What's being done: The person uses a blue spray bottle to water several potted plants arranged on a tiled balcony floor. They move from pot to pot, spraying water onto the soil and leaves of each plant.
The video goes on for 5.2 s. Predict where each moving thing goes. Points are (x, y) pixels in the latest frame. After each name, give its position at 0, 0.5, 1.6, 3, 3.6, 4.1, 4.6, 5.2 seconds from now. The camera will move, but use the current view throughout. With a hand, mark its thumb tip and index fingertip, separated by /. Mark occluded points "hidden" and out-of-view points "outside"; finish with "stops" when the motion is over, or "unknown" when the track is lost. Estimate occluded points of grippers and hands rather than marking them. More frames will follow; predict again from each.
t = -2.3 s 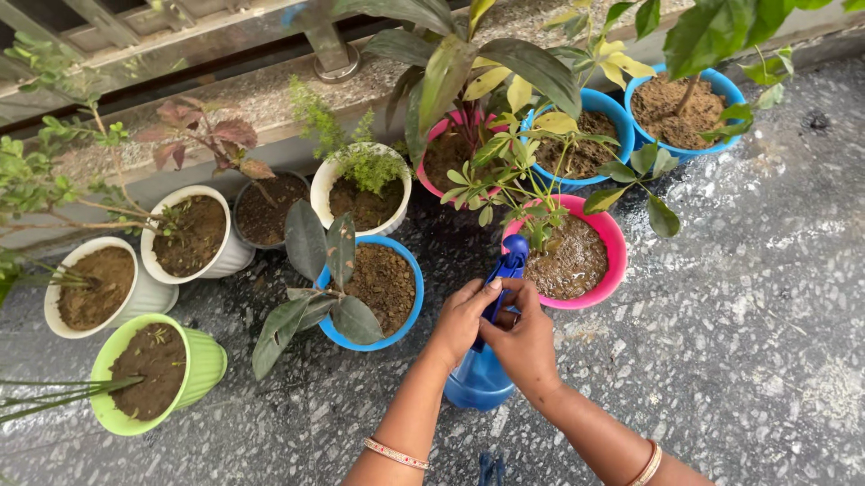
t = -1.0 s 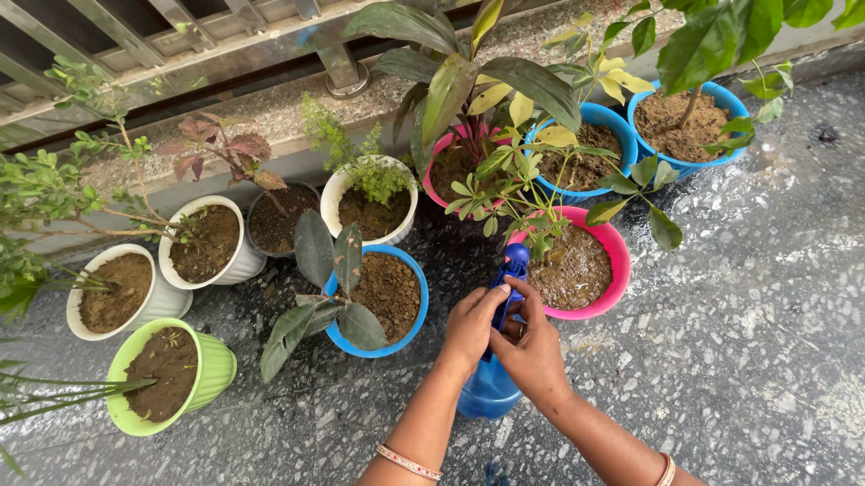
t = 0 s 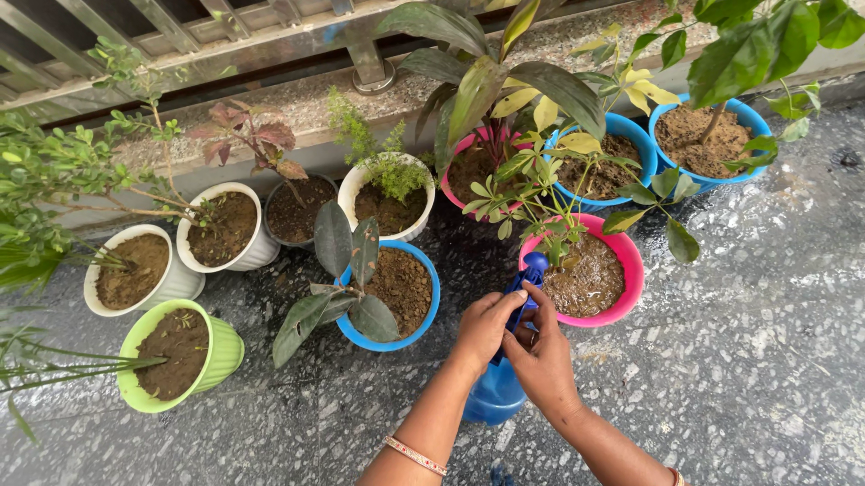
blue pump spray bottle: (503, 362) (499, 367) (698, 286) (740, 243) (703, 239) (699, 231) (702, 233) (699, 225)
left hand: (518, 297)/(524, 310) (515, 302)/(519, 314) (704, 306)/(693, 244) (783, 322)/(795, 256) (730, 304)/(736, 245) (728, 303)/(728, 246) stops
right hand: (505, 336)/(526, 288) (506, 335)/(520, 290) (702, 219)/(722, 202) (837, 204)/(837, 192) (766, 194)/(788, 188) (768, 193)/(783, 198) stops

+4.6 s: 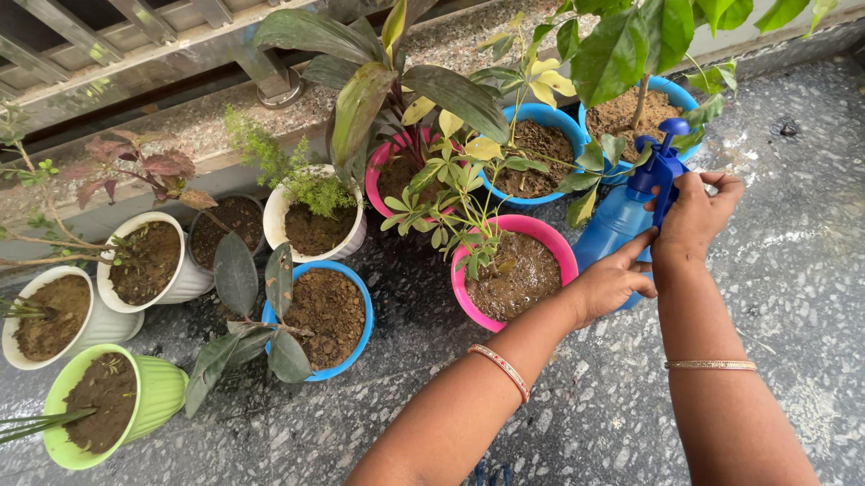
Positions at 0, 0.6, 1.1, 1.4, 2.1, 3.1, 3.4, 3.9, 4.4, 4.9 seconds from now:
blue pump spray bottle: (630, 216) (626, 208) (626, 213) (630, 216) (551, 322) (382, 273) (381, 277) stops
left hand: (653, 290)/(657, 230) (649, 289)/(652, 231) (646, 290)/(652, 234) (648, 293)/(653, 237) (551, 346)/(566, 316) (424, 302)/(387, 252) (422, 307)/(387, 255) (422, 313)/(386, 259) (423, 312)/(391, 261) (422, 314)/(394, 262)
right hand: (686, 177)/(708, 175) (689, 173)/(705, 177) (683, 180)/(704, 178) (689, 182)/(709, 181) (555, 263)/(546, 248) (378, 226)/(394, 216) (383, 235)/(396, 220) stops

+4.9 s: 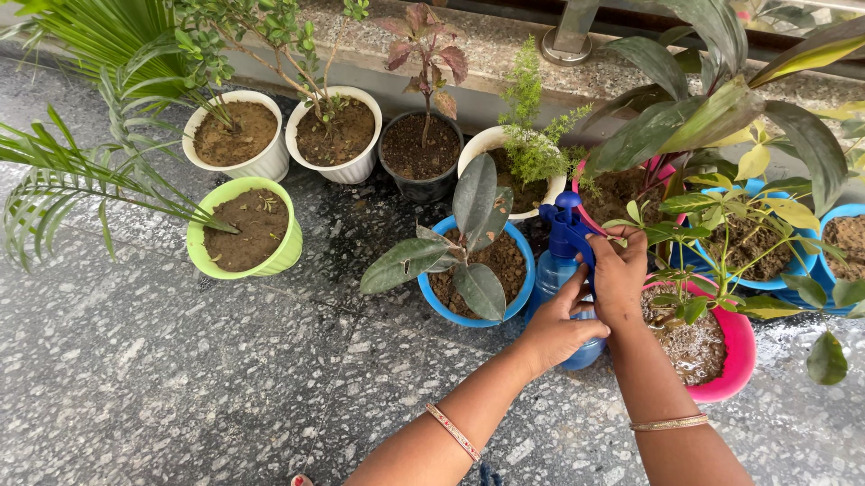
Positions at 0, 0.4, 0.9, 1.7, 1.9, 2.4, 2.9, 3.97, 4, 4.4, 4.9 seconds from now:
blue pump spray bottle: (560, 274) (559, 283) (553, 351) (548, 347) (548, 351) (515, 371) (371, 325) (392, 246) (392, 246) (393, 251) (388, 255)
left hand: (606, 330)/(583, 264) (607, 339)/(584, 272) (576, 330)/(567, 334) (577, 324)/(574, 328) (576, 326)/(572, 333) (524, 332)/(519, 375) (375, 283)/(395, 308) (393, 189)/(408, 201) (393, 190)/(408, 202) (395, 193)/(408, 206) (397, 197)/(408, 211)
right hand: (591, 236)/(610, 230) (593, 245)/(610, 240) (570, 306)/(583, 296) (575, 309)/(585, 303) (569, 312)/(585, 302) (535, 358)/(535, 348) (368, 363)/(388, 279) (389, 244)/(397, 197) (388, 244)/(400, 190) (393, 247)/(406, 183) (393, 255)/(404, 188)

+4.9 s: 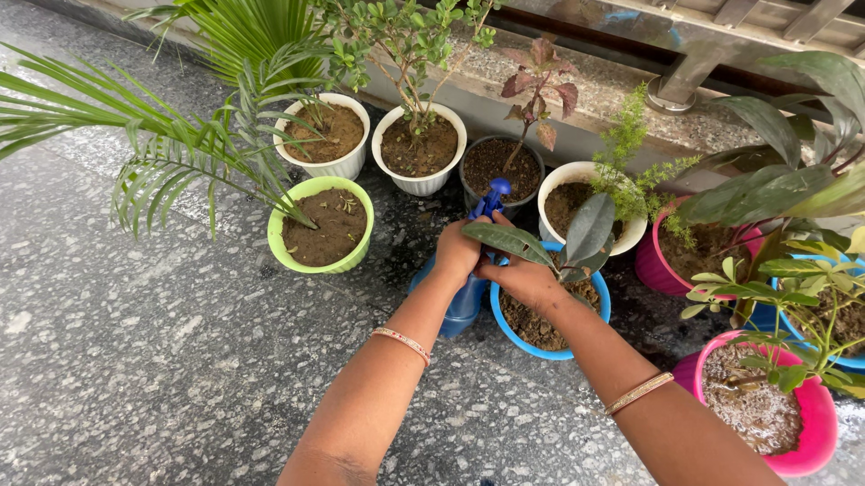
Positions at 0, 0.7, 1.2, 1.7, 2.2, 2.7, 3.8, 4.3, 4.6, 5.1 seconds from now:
blue pump spray bottle: (468, 274) (432, 245) (433, 242) (433, 241) (417, 235) (403, 199) (452, 263) (440, 287) (419, 290) (408, 291)
left hand: (487, 218)/(493, 233) (426, 187)/(437, 196) (424, 179)/(436, 196) (427, 178)/(438, 194) (400, 162)/(418, 182) (380, 140)/(396, 152) (399, 213)/(396, 236) (395, 250)/(414, 277) (399, 270)/(415, 287) (393, 270)/(398, 281)
right hand: (477, 275)/(495, 210) (434, 313)/(440, 239) (429, 303)/(443, 233) (431, 304)/(443, 234) (434, 298)/(440, 230) (404, 285)/(416, 223) (480, 232)/(482, 226) (449, 256)/(445, 240) (413, 256)/(405, 252) (394, 260)/(391, 251)

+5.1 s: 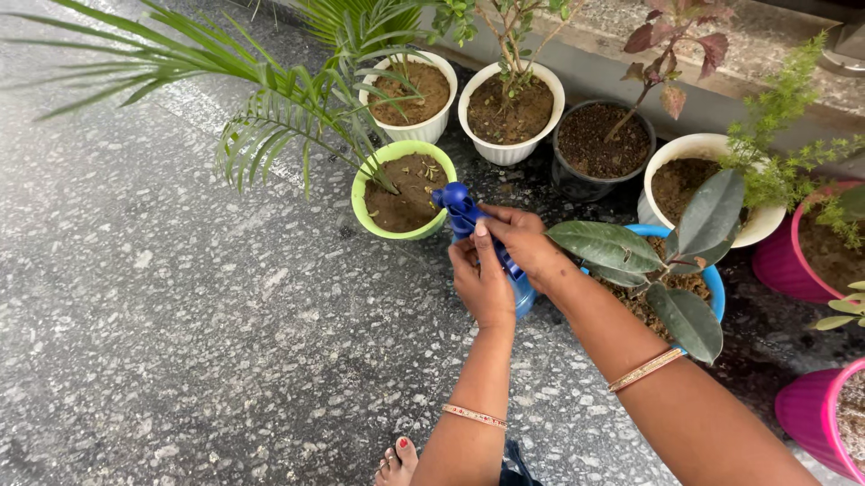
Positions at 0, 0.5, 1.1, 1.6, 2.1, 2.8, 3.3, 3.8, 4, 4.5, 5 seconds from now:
blue pump spray bottle: (492, 254) (496, 262) (586, 397) (676, 432) (688, 428) (701, 420) (706, 412) (734, 395) stops
left hand: (481, 230)/(482, 242) (480, 232)/(485, 250) (617, 312)/(599, 350) (720, 464)/(703, 384) (724, 458)/(699, 372) (727, 435)/(717, 354) (735, 419)/(733, 345) (772, 396)/(746, 315) (774, 393)/(737, 311) (773, 401)/(735, 317) (766, 406)/(733, 320)
right hand: (479, 220)/(474, 212) (484, 231)/(478, 214) (628, 332)/(607, 326) (734, 385)/(725, 356) (737, 377)/(721, 358) (742, 361)/(736, 341) (751, 345)/(745, 330) (770, 320)/(759, 309) (768, 326)/(759, 306) (764, 329)/(753, 314) (765, 334)/(756, 318)

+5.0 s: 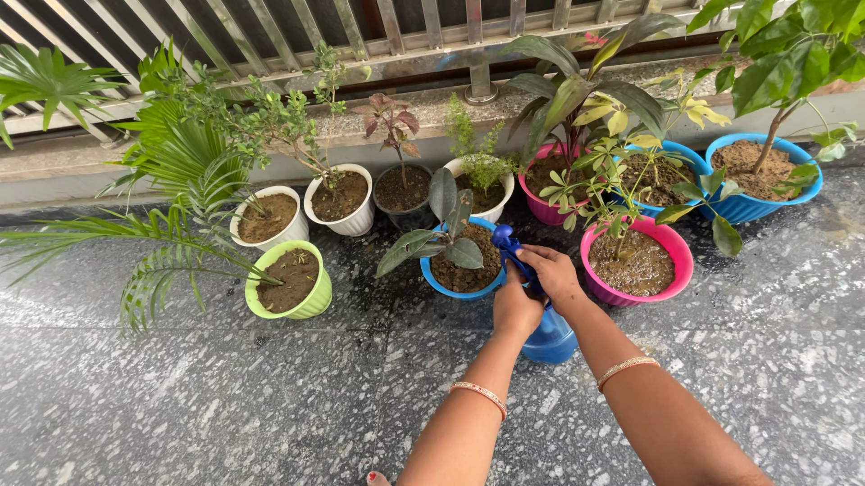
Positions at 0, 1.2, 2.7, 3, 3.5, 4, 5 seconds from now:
blue pump spray bottle: (538, 302) (568, 319) (573, 316) (572, 317) (570, 317) (572, 320) (561, 309)
left hand: (545, 295)/(503, 257) (563, 309)/(578, 269) (561, 309)/(573, 292) (562, 307)/(569, 298) (564, 306)/(569, 295) (562, 303)/(568, 291) (571, 311)/(564, 286)
right hand: (522, 255)/(521, 250) (586, 269)/(601, 272) (575, 274)/(598, 266) (573, 276)/(601, 274) (573, 273)/(595, 277) (571, 271)/(592, 269) (559, 274)/(574, 254)

